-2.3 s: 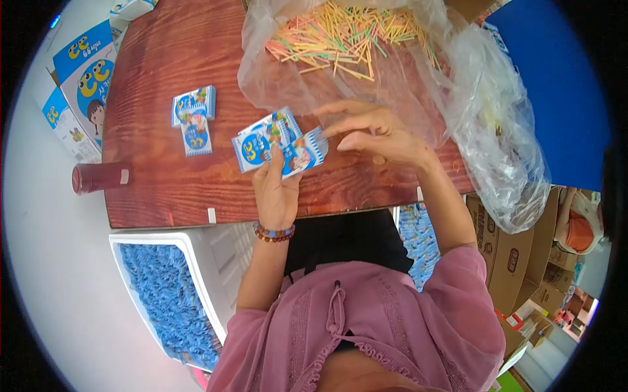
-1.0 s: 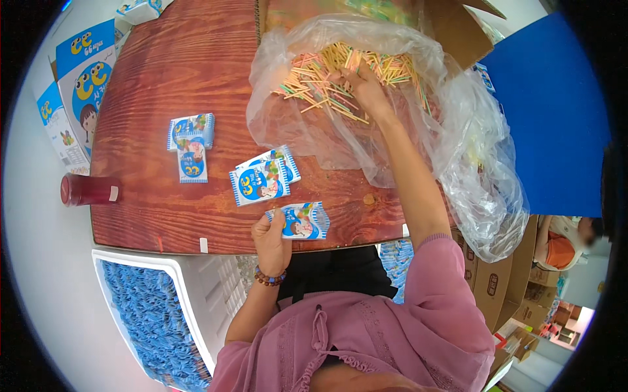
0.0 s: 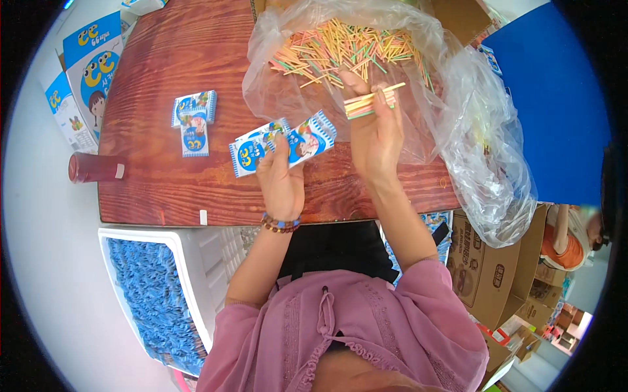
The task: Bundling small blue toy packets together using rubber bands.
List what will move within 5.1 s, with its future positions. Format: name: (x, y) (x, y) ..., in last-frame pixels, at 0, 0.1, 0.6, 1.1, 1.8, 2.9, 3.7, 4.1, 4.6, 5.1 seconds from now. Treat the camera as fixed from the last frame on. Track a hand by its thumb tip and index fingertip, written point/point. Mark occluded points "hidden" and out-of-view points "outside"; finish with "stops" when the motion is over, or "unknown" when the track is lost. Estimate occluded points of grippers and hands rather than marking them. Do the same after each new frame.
blue and white CC packet: (307, 140) (307, 142) (309, 141) (290, 134) (225, 159) (194, 142) stops
blue and white CC packet: (254, 153) (254, 153) (254, 153) (254, 153) (254, 153) (260, 151) (280, 159) (298, 164) (307, 165) (306, 162)
bunch of colorful candy sticks: (371, 102) (365, 110) (342, 123) hidden hidden hidden hidden hidden hidden hidden
left hand: (279, 140)/(285, 131) (281, 140)/(288, 132) (281, 140)/(288, 131) (260, 145)/(274, 126) (210, 166)/(212, 154) (250, 153)/(233, 148) (259, 159)/(268, 152) (281, 160)/(286, 154) (284, 159)/(285, 152) (282, 152)/(289, 144)
right hand: (381, 93)/(367, 81) (374, 103)/(363, 89) (337, 126)/(328, 112) (298, 141)/(295, 126) (224, 144)/(226, 143) (291, 152)/(294, 140) (305, 164)/(299, 156) (317, 156)/(313, 152) (321, 152)/(319, 156) (319, 180)/(309, 163)

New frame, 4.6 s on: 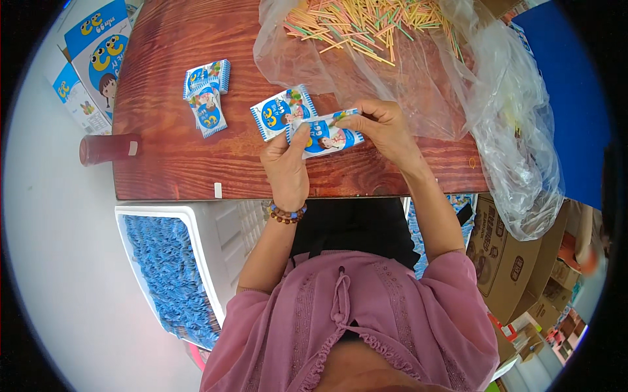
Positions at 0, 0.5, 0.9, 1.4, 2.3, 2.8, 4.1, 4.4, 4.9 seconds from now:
blue and white CC packet: (327, 134) (326, 131) (311, 141) (327, 157) (325, 155) (315, 144) (316, 95) (296, 97) (226, 130)
bunch of colorful candy sticks: hidden hidden hidden hidden (391, 23) (386, 48) hidden hidden hidden
left hand: (302, 127)/(304, 119) (300, 120)/(308, 111) (284, 135)/(297, 128) (301, 151)/(310, 150) (301, 148)/(309, 149) (289, 139)/(301, 134) (295, 98)/(306, 85) (277, 108)/(292, 88) (199, 140)/(198, 130)
right hand: (342, 120)/(340, 125) (340, 150)/(329, 132) (367, 60)/(361, 53) (335, 21)/(350, 12) (381, 27)/(378, 27) (382, 46)/(381, 46) (341, 87)/(326, 56) (320, 108)/(319, 84) (237, 114)/(240, 119)

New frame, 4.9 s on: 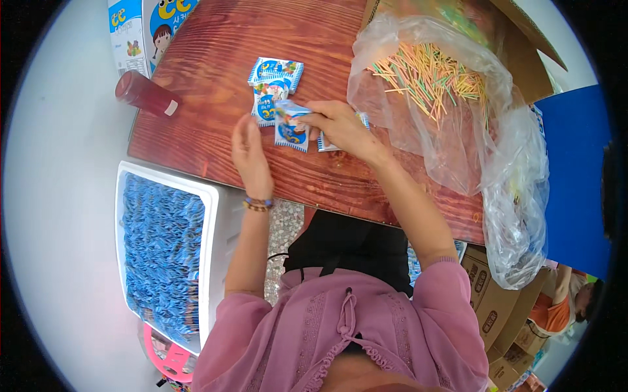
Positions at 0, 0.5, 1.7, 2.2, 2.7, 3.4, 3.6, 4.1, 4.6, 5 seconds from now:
blue and white CC packet: (292, 125) (267, 105) stops
blue and white CC packet: (334, 139) (334, 139) (346, 136) (363, 159) (394, 120) (372, 121) (372, 122) (373, 119) (382, 130) (381, 146)
left hand: (253, 126)/(250, 116) (275, 109)/(249, 90) (333, 137)/(319, 121) (346, 157)/(334, 140) (383, 119)/(366, 106) (350, 113)/(347, 111) (352, 110)/(352, 110) (351, 111)/(351, 111) (363, 124)/(364, 120) (362, 139)/(366, 136)
right hand: (303, 116)/(301, 122) (278, 93)/(282, 98) (374, 148)/(376, 136) (378, 161)/(389, 142) (410, 125)/(419, 108) (389, 117)/(390, 108) (385, 121)/(382, 118) (393, 113)/(388, 108) (397, 126)/(392, 124) (395, 146)/(391, 148)

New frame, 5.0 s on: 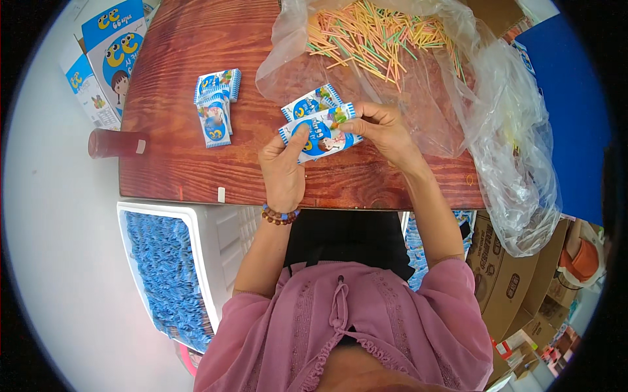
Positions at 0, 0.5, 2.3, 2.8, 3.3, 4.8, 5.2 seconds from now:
blue and white CC packet: (321, 132) (323, 138) (300, 172) (309, 181) (311, 179) (309, 170) (306, 159)
bunch of colorful candy sticks: hidden hidden hidden hidden hidden (381, 63) (383, 77)
left hand: (303, 129)/(309, 125) (295, 131)/(308, 128) (275, 167)/(288, 162) (288, 179)/(294, 175) (291, 177)/(295, 174) (287, 166)/(293, 160) (282, 156)/(291, 149)
right hand: (342, 126)/(341, 129) (348, 128)/(344, 129) (341, 46)/(340, 47) (306, 31)/(308, 26) (312, 30)/(315, 27) (381, 57)/(375, 55) (383, 73)/(381, 72)

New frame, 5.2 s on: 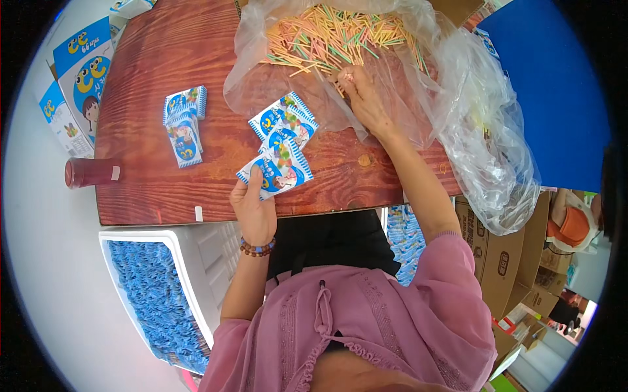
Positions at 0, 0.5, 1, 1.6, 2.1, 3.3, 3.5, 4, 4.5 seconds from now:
blue and white CC packet: (276, 171) (303, 119) (300, 118) (285, 107) (225, 133) (182, 151) stops
bunch of colorful candy sticks: (344, 80) (362, 67) (343, 93) hidden hidden hidden hidden hidden hidden
left hand: (252, 170)/(260, 162) (275, 122)/(286, 116) (275, 119)/(286, 114) (258, 115)/(272, 101) (213, 146)/(213, 131) (277, 145)/(259, 141) (272, 142)/(260, 138) (275, 136)/(273, 131) (272, 134)/(273, 127)
right hand: (343, 77)/(342, 76) (375, 54)/(367, 50) (357, 82)/(350, 78) (318, 101)/(311, 74) (234, 127)/(239, 127) (319, 194)/(322, 186) (317, 201)/(318, 193) (307, 118)/(301, 113) (302, 122)/(298, 124)

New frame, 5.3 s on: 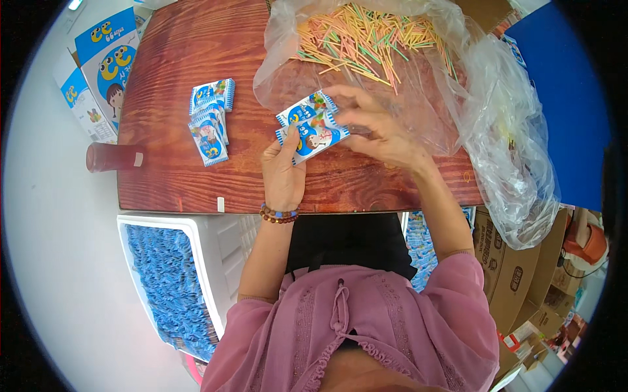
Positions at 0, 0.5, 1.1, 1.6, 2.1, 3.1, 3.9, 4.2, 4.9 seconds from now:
blue and white CC packet: (314, 136) (299, 143) (307, 178) (306, 176) (305, 175) (305, 174) (303, 147) (330, 113) (332, 113)
bunch of colorful candy sticks: hidden hidden hidden hidden hidden (358, 61) (388, 61) (391, 67) (374, 89)
left hand: (292, 130)/(302, 125) (277, 143)/(291, 138) (287, 187)/(288, 186) (288, 184)/(289, 184) (289, 183)/(289, 182) (289, 178)/(292, 180) (281, 146)/(294, 141) (304, 114)/(317, 111) (307, 115)/(319, 111)
right hand: (342, 143)/(337, 134) (334, 135)/(323, 127) (295, 37)/(297, 40) (287, 39)/(286, 24) (287, 37)/(289, 29) (354, 61)/(352, 59) (385, 54)/(373, 51) (400, 57)/(384, 43) (382, 81)/(375, 72)

